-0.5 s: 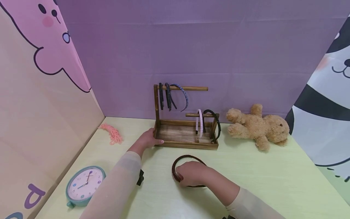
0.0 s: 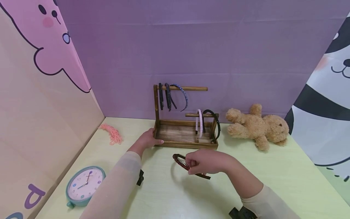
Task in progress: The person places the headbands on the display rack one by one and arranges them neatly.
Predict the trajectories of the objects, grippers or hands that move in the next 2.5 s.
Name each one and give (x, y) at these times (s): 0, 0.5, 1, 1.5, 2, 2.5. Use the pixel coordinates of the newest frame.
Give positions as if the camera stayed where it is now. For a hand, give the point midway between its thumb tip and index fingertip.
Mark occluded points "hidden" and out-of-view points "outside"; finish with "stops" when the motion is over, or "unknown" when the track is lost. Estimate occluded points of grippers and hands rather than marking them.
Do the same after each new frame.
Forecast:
dark brown toothed headband: (183, 162) (193, 130) (217, 90) (218, 77) (199, 76) (187, 87)
right hand: (196, 169) (211, 139) (227, 109) (225, 96) (208, 95) (200, 100)

